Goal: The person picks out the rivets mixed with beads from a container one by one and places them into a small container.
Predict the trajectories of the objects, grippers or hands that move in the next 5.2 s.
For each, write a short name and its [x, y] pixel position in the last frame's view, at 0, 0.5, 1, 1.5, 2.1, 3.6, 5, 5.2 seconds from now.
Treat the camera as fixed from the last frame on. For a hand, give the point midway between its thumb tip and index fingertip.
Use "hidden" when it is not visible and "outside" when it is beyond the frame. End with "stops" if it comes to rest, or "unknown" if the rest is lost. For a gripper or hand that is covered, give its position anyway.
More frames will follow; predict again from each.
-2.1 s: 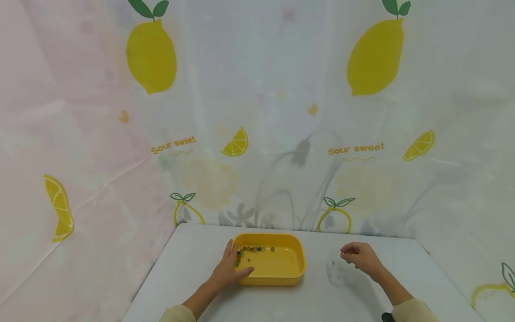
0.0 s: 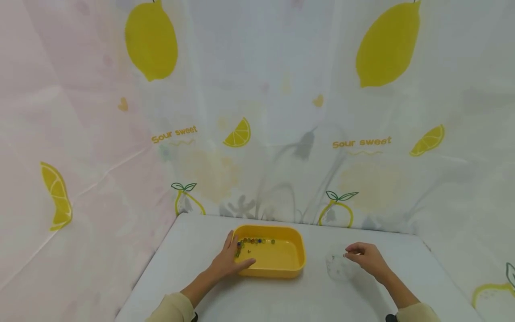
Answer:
right hand: [342, 255] [346, 247] [358, 234] [351, 233] [329, 231] [282, 234] [264, 242] [260, 242]

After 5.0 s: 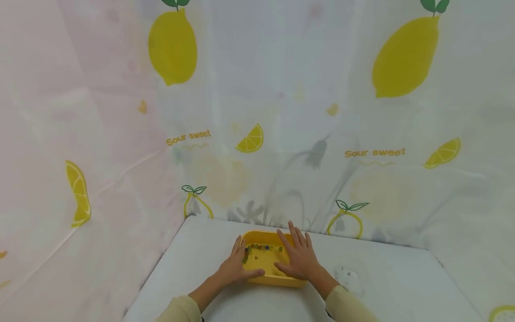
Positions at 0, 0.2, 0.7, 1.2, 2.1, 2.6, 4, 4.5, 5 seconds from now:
right hand: [272, 248] [269, 248] [263, 248] [259, 249] [255, 246] [257, 247] [258, 252] stops

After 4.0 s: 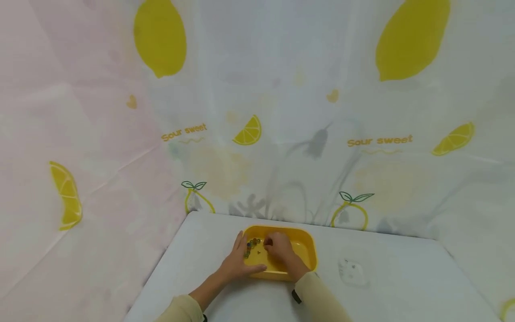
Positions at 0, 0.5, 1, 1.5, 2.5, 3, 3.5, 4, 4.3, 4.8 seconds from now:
small metal rivet: hidden hidden [264, 246] [263, 241] [271, 236] [280, 234] [289, 231] [302, 231] [310, 232] [323, 232]
right hand: [260, 247] [259, 248] [259, 250] [258, 244] [266, 237] [275, 236] [284, 233] [299, 233] [307, 234] [319, 236]

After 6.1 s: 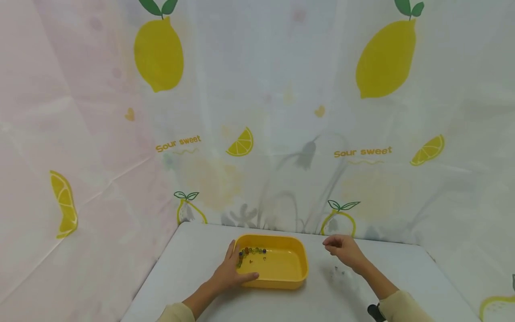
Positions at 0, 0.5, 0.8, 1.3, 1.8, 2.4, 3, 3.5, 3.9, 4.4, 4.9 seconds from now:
small metal rivet: [324, 245] [329, 247] [334, 249] [345, 251] [345, 258] [345, 258] hidden hidden hidden hidden hidden
right hand: [320, 248] [325, 250] [330, 252] [342, 254] [343, 260] [342, 260] [347, 244] [349, 251] [340, 247] [318, 245] [295, 244]

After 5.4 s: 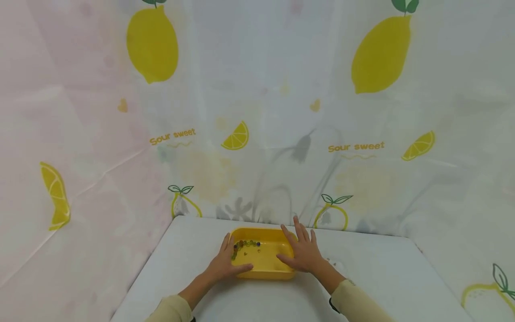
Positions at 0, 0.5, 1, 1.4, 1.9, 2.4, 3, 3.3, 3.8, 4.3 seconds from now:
right hand: [275, 241] [264, 242] [256, 241] [252, 242] [250, 242] [252, 248] [253, 256] stops

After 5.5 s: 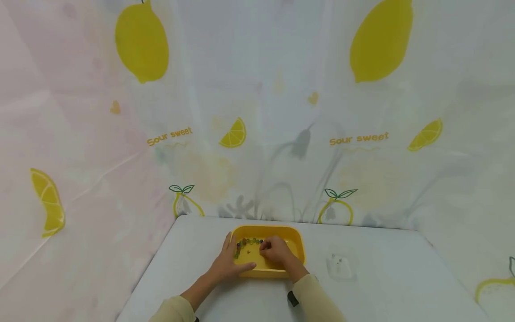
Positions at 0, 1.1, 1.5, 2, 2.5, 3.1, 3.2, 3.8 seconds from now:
small metal rivet: [261, 250] [261, 244] [266, 243] [274, 240] [282, 238] [292, 236] [293, 237] [306, 241]
right hand: [256, 254] [255, 247] [261, 245] [270, 243] [278, 241] [287, 239] [289, 239] [303, 244]

